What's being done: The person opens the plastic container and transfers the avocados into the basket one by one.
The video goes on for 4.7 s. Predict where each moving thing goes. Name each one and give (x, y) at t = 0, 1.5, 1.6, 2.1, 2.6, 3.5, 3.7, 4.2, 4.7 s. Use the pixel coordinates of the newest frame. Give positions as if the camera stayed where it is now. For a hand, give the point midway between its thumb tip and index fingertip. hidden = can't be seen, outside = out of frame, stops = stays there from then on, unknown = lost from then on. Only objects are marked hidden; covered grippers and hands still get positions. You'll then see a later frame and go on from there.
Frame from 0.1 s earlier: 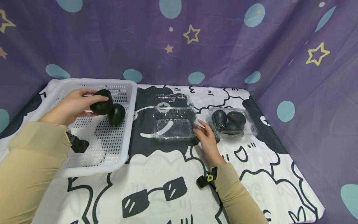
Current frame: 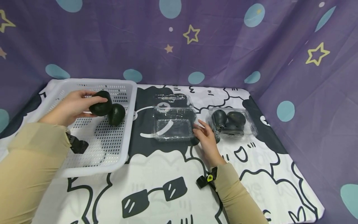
dark green avocado: (101, 103) (100, 116) (100, 117) (100, 120) stops
left hand: (97, 95) (96, 110) (96, 110) (96, 113) (96, 115) (96, 111) (96, 110) (97, 102) (107, 94)

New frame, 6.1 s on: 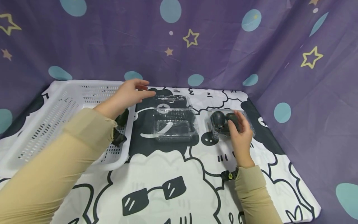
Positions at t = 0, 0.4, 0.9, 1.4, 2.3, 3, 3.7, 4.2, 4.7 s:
left hand: (148, 88) (157, 89) (171, 95) (182, 100) (202, 110) (210, 118) (215, 124) (217, 127) (217, 128)
right hand: (229, 116) (238, 117) (243, 119) (247, 122) (246, 125) (244, 129) stops

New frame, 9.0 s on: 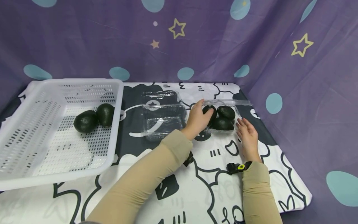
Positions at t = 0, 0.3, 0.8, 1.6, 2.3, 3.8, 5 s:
left hand: (204, 103) (199, 102) (202, 106) (207, 113) (207, 114) (207, 111) (207, 106)

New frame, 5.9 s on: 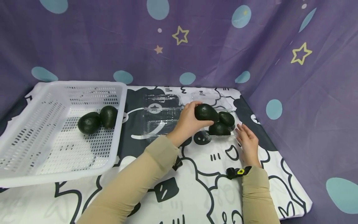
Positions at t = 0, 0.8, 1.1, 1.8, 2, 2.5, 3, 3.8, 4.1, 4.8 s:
dark green avocado: (206, 113) (197, 112) (193, 109) (182, 99) (179, 95) (161, 87) (136, 82) (101, 82) (94, 85) (87, 93)
left hand: (203, 111) (195, 110) (191, 107) (180, 96) (177, 93) (158, 85) (133, 79) (98, 78) (91, 80) (82, 89)

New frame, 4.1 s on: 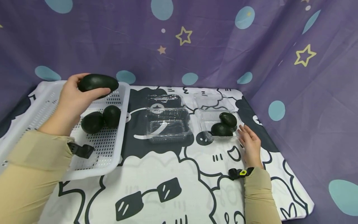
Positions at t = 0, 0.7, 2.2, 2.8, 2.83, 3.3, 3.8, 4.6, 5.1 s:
dark green avocado: (98, 85) (90, 93) (84, 103) (82, 106) (82, 107) (80, 110) (80, 113) stops
left hand: (95, 80) (86, 89) (78, 99) (76, 102) (76, 103) (72, 107) (73, 112) (71, 110) (70, 107)

